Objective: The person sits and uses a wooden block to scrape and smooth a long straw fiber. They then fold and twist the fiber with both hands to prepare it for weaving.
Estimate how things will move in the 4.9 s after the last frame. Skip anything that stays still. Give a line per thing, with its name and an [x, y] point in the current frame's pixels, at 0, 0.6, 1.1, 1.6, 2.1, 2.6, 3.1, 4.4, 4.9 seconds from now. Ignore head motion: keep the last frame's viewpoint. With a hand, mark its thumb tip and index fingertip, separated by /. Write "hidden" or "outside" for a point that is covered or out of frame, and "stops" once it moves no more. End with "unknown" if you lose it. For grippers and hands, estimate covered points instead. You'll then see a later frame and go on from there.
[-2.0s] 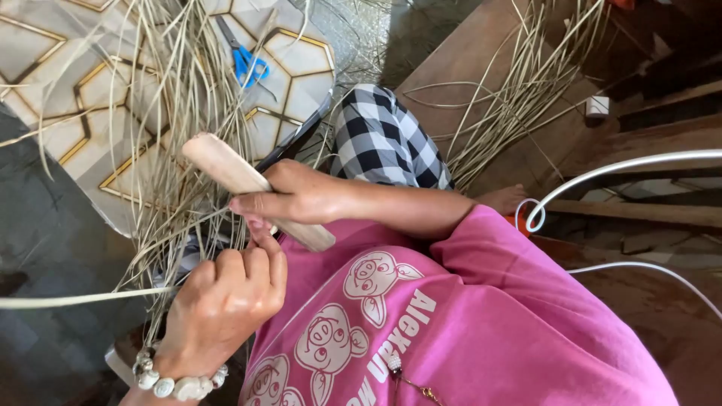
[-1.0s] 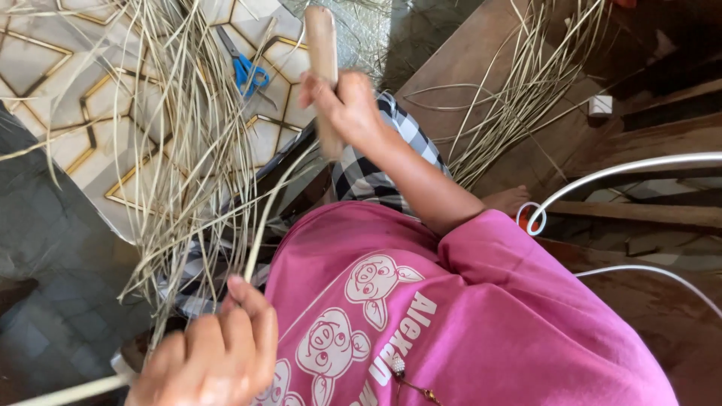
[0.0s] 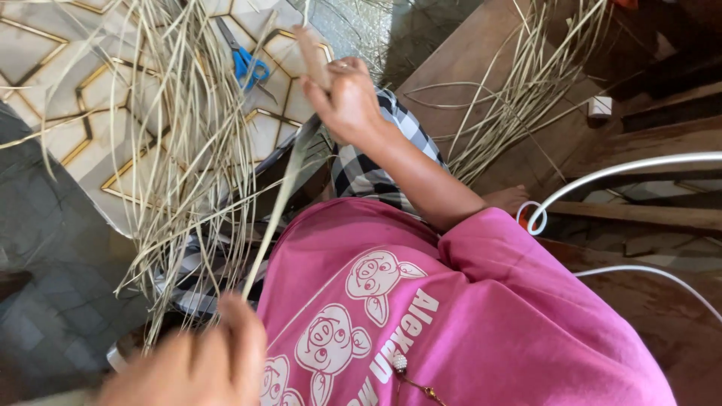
flat wooden block: [319, 70] [297, 112] [262, 170] [312, 66] [345, 63] [267, 94] [348, 41] [276, 46] [210, 154]
long straw fiber: [273, 223] [257, 193] [255, 208] [261, 214] [224, 172] [239, 204] [201, 134] [217, 204] [230, 209]
left hand: [235, 310]/[223, 292] [210, 197]/[207, 210] [227, 214]/[230, 214] [197, 314]/[182, 323] [181, 256]/[159, 245] [180, 288]/[182, 275] [134, 265]/[130, 247] [156, 317]/[158, 292] [204, 236]/[199, 216]
right hand: [310, 80]/[314, 97] [284, 119]/[298, 140] [242, 180]/[265, 195] [312, 67]/[323, 101] [331, 58]/[310, 78] [263, 109]/[279, 126] [327, 39]/[322, 59] [266, 64]/[278, 79] [210, 164]/[237, 174]

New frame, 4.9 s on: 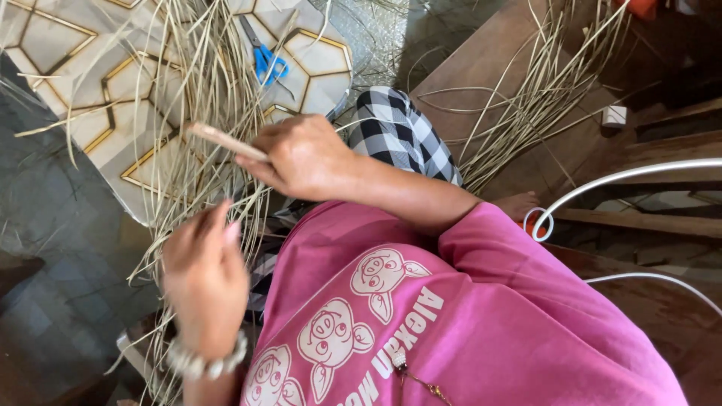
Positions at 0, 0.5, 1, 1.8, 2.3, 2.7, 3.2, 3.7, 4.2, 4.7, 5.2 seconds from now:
flat wooden block: [239, 147] [321, 20] [251, 176] [278, 167] [303, 92] [303, 76] [302, 133] [270, 182] [280, 107] [334, 126] [50, 26]
long straw fiber: [255, 201] [264, 175] [255, 203] [281, 185] [289, 188] [279, 193] [280, 209] [278, 216] [281, 213] [251, 197] [249, 161]
left hand: [229, 226]/[226, 206] [249, 203]/[260, 201] [253, 195]/[258, 192] [274, 187]/[282, 198] [279, 229]/[280, 230] [254, 266]/[255, 266] [263, 216]/[261, 221] [283, 224]/[275, 241] [248, 255]/[251, 287] [250, 218]/[259, 218] [306, 224]/[312, 219]
right hand: [239, 156]/[263, 167] [306, 27]/[322, 36] [242, 191]/[244, 175] [268, 166]/[272, 156] [283, 96]/[291, 91] [293, 80]/[299, 74] [285, 140]/[275, 152] [251, 193]/[281, 219] [280, 120]/[287, 106] [304, 132]/[308, 133] [77, 36]/[72, 43]

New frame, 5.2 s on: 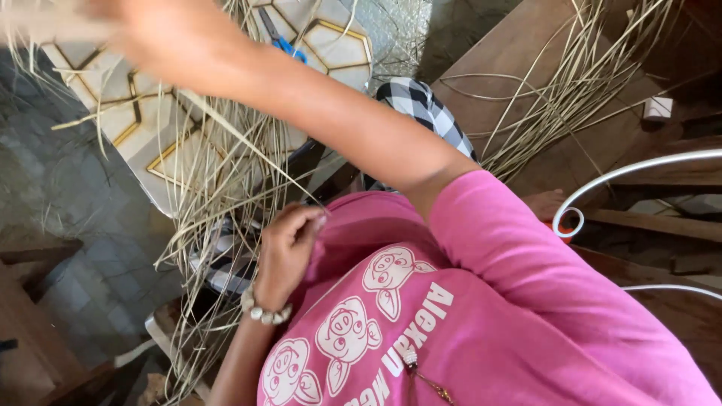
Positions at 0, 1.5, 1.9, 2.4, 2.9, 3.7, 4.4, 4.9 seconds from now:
flat wooden block: [73, 27] [312, 202] [305, 169] [304, 249] [310, 174] [313, 152] [309, 226] [285, 154]
long straw fiber: [265, 158] [221, 149] [277, 157] [206, 174] [258, 133] [269, 163] [253, 190] [242, 176]
left hand: [321, 220]/[327, 216] [126, 62]/[125, 59] [273, 165]/[272, 156] [75, 49]/[79, 40] [138, 47]/[156, 87] [269, 165]/[269, 153] [236, 166]/[230, 162] [236, 174]/[232, 166]
right hand: [99, 36]/[94, 44] [296, 220]/[295, 217] [285, 192]/[287, 192] [302, 255]/[292, 244] [292, 198]/[298, 198] [290, 181]/[282, 177] [284, 233]/[287, 232] [255, 189]/[257, 188]

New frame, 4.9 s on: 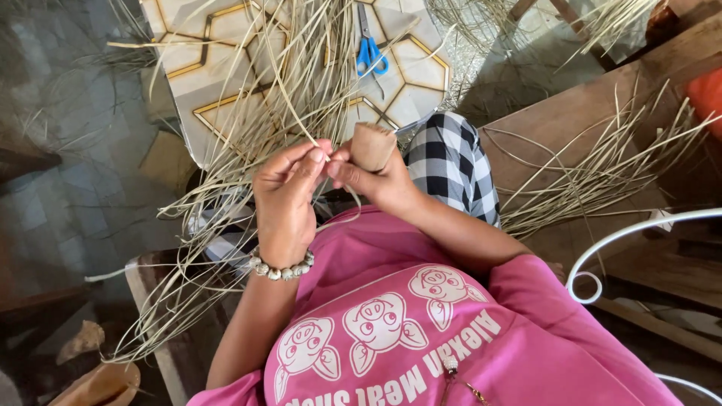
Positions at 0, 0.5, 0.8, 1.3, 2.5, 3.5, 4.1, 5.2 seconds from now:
flat wooden block: [371, 149] [377, 156] [376, 170] [356, 233] [379, 168] [364, 224] [341, 98] [352, 97]
long straw fiber: [325, 156] [326, 163] [328, 172] [321, 180] [333, 176] [320, 180] [288, 168] [332, 156]
left hand: [324, 152]/[321, 142] [328, 163]/[325, 154] [324, 164]/[324, 160] [316, 164]/[314, 162] [331, 177]/[323, 162] [321, 172]/[318, 168] [289, 143]/[292, 143] [325, 168]/[328, 165]
right hand: [329, 172]/[331, 171] [335, 173]/[336, 178] [339, 178]/[344, 186] [325, 216]/[338, 215] [336, 182]/[334, 186] [329, 215]/[332, 218] [307, 110]/[320, 69] [331, 151]/[332, 143]

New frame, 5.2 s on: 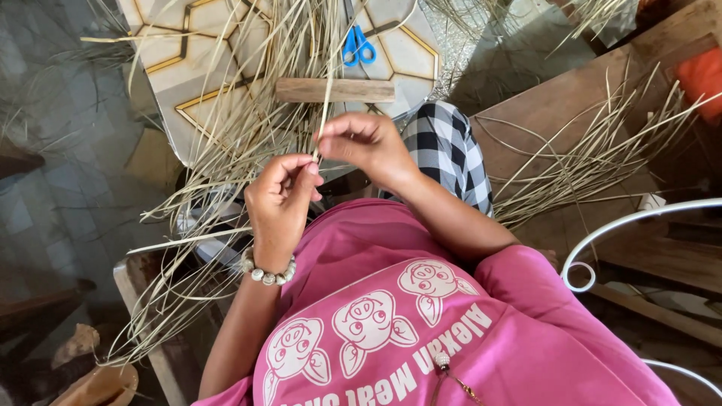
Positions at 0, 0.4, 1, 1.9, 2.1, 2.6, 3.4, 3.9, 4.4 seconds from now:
long straw fiber: [317, 152] [319, 160] [320, 161] [322, 161] [325, 161] [331, 159] [325, 163] stops
left hand: [311, 166]/[314, 162] [315, 171]/[319, 171] [318, 167]/[324, 173] [323, 172]/[327, 179] [324, 170]/[329, 176] [330, 169]/[334, 176] [318, 168]/[328, 173] stops
right hand: [316, 147]/[317, 140] [316, 158]/[317, 150] [320, 160]/[319, 155] [323, 156]/[322, 151] [325, 159]/[324, 151] [328, 157]/[329, 158] [324, 165]/[325, 156] [329, 156]/[334, 150] [332, 156]/[337, 155]

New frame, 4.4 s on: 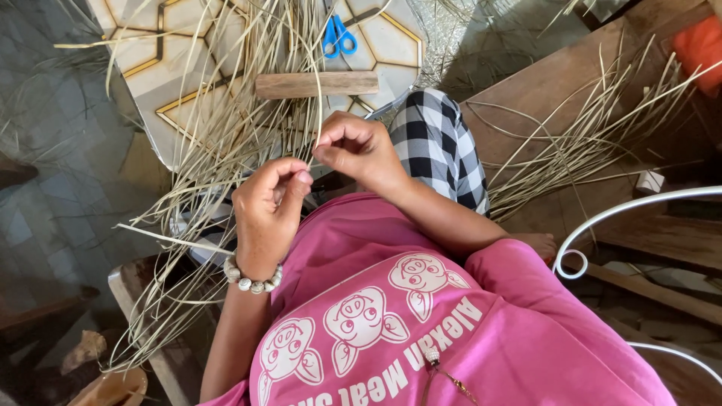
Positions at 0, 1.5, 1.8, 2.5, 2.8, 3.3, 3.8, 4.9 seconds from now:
long straw fiber: [310, 162] [314, 166] [326, 166] [309, 166] [305, 166] [314, 163] [326, 167] [310, 164]
left hand: [301, 170]/[305, 170] [312, 174]/[314, 168] [319, 185]/[321, 177] [312, 180]/[308, 174] [308, 174]/[308, 170] [311, 171]/[314, 173] [323, 178]/[326, 183] [303, 171]/[309, 164]
right hand: [313, 153]/[319, 152] [310, 158]/[318, 157] [331, 121]/[334, 123] [306, 156]/[306, 150] [305, 159]/[303, 152] [314, 157]/[312, 154] [320, 148]/[321, 151] [311, 158]/[313, 153]

